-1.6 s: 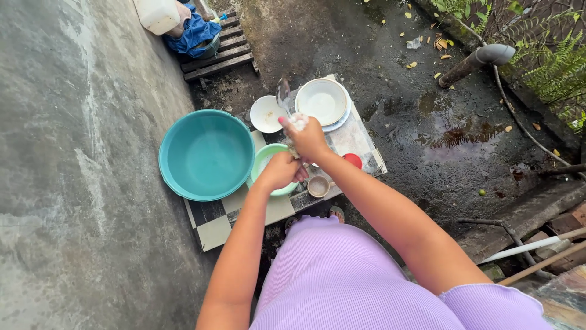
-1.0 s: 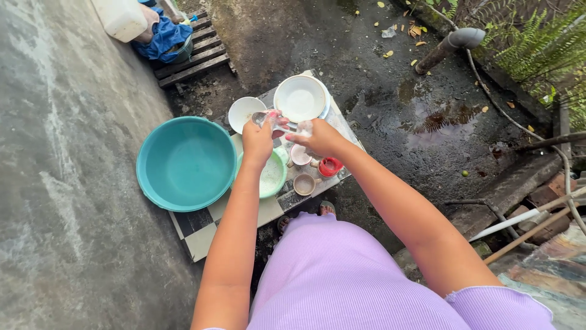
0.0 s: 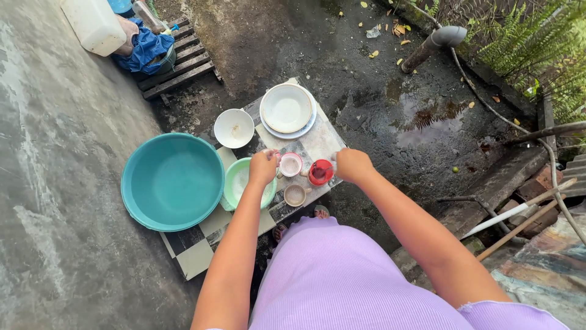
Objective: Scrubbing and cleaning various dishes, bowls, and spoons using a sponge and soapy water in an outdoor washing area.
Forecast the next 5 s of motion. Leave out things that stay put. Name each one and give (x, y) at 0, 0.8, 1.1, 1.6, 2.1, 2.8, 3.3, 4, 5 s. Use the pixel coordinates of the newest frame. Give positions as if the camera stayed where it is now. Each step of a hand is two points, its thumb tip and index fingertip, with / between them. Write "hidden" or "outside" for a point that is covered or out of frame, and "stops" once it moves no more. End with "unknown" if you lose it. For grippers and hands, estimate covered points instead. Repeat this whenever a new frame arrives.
white gold-rimmed bowl: (287, 108) (293, 98) (290, 95) (277, 107) (233, 136) (222, 160) (228, 177) (278, 168) (293, 147)
soapy sponge: (335, 158) (325, 101) (321, 101) (312, 105) hidden hidden (269, 163) (286, 137) (287, 121)
left hand: (276, 155)/(278, 153) (282, 122)/(272, 119) (283, 116)/(271, 114) (276, 132)/(277, 127) (227, 154)/(219, 146) (216, 177)/(206, 165) (226, 202)/(217, 183) (267, 192)/(262, 163) (271, 175)/(267, 144)
right hand: (338, 169)/(336, 164) (317, 108)/(321, 99) (312, 108)/(319, 98) (305, 113)/(305, 105) (259, 182)/(256, 172) (249, 189)/(246, 174) (273, 170)/(271, 164) (279, 155)/(276, 124) (296, 138)/(280, 112)

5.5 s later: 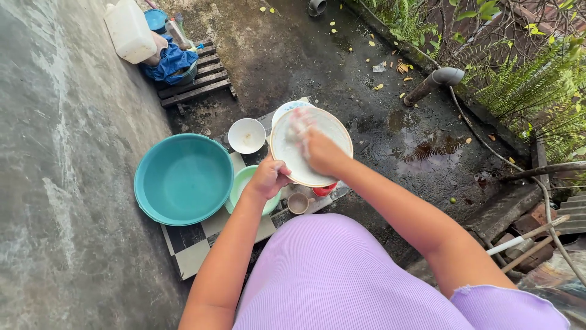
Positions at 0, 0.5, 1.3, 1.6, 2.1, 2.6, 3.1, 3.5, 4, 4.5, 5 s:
white gold-rimmed bowl: (311, 147) (315, 152) (311, 149) (298, 143) (294, 134) (295, 133) (298, 136) (296, 137) (301, 137) (319, 143) (320, 145)
soapy sponge: (298, 126) (284, 155) (291, 130) (282, 161) (291, 149) (305, 143) (310, 128) (306, 144) (323, 115) (302, 116) (305, 123)
left hand: (284, 168)/(286, 142) (284, 170)/(289, 146) (285, 175)/(289, 145) (276, 167)/(277, 141) (274, 165)/(275, 137) (273, 164)/(273, 134) (275, 167)/(276, 138) (274, 168)/(275, 138) (281, 168)/(281, 137) (290, 171)/(296, 141) (290, 170)/(296, 142)
right hand: (301, 142)/(292, 116) (293, 172)/(284, 163) (286, 157)/(277, 145) (285, 170)/(279, 137) (290, 161)/(289, 154) (303, 160)/(289, 151) (309, 152)/(299, 135) (310, 164)/(296, 152) (321, 136)/(314, 111) (300, 136)/(297, 101) (296, 139)/(298, 105)

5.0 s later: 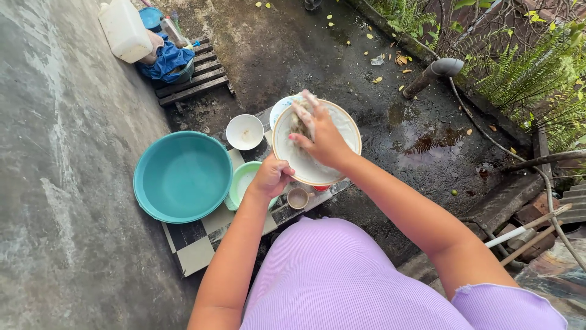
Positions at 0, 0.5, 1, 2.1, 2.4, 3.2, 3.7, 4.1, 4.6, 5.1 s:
white gold-rimmed bowl: (317, 142) (307, 143) (313, 144) (295, 134) (291, 133) (305, 141) (296, 139) (299, 135) (302, 137) (308, 141)
soapy sponge: (301, 120) (310, 117) (305, 111) (274, 160) (313, 128) (285, 127) (277, 148) (283, 132) (279, 130) (301, 113)
left hand: (287, 167)/(293, 140) (282, 168)/(286, 139) (284, 171)/(288, 141) (260, 149)/(276, 145) (276, 162)/(280, 140) (281, 171)/(284, 143) (272, 174)/(277, 151) (274, 169)/(278, 142) (277, 170)/(280, 148) (286, 170)/(288, 139)
right hand: (293, 136)/(293, 102) (305, 130)/(309, 108) (297, 131)/(297, 98) (280, 173)/(265, 155) (317, 146)/(300, 123) (286, 148)/(277, 116) (280, 160)/(270, 145) (281, 150)/(276, 121) (282, 153)/(272, 121) (293, 137)/(294, 102)

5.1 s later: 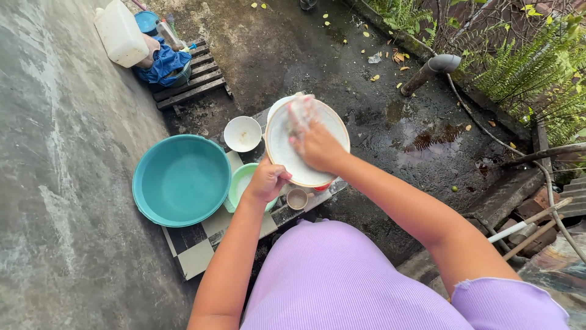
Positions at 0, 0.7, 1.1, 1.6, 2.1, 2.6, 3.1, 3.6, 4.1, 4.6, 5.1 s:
white gold-rimmed bowl: (308, 143) (305, 144) (292, 138) (294, 145) (291, 143) (293, 141) (292, 141) (285, 129) (275, 123) (260, 141) (269, 147)
soapy sponge: (300, 115) (282, 168) (311, 145) (311, 124) (310, 123) (311, 125) (281, 170) (324, 124) (322, 101) (279, 126) (274, 148)
left hand: (285, 172)/(287, 140) (270, 156)/(288, 147) (254, 141)/(274, 136) (253, 145)/(268, 136) (250, 143)/(266, 135) (248, 143)/(272, 135) (244, 139)/(271, 134) (245, 128)/(271, 123) (237, 130)/(245, 127) (234, 141)/(243, 143) (244, 144)/(251, 144)
right hand: (292, 139)/(293, 104) (285, 180)/(269, 158) (306, 158)/(294, 137) (307, 144)/(298, 119) (304, 145)/(297, 117) (305, 150)/(296, 121) (292, 193)/(271, 164) (302, 148)/(296, 131) (312, 103)/(314, 97) (275, 141)/(268, 119) (266, 167)/(258, 138)

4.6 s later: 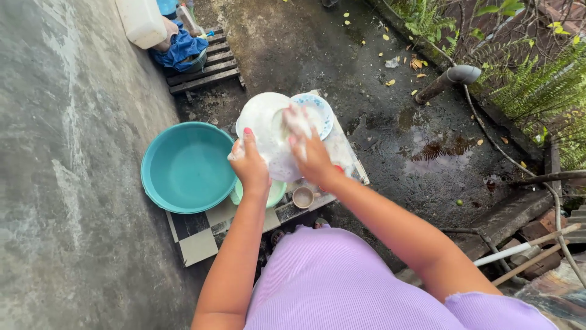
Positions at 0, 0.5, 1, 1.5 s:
soapy sponge: (296, 123) (289, 146) (299, 138) (289, 154)
right hand: (290, 139)/(285, 115) (279, 164)/(273, 134) (290, 156)/(289, 128) (281, 172)/(277, 143)

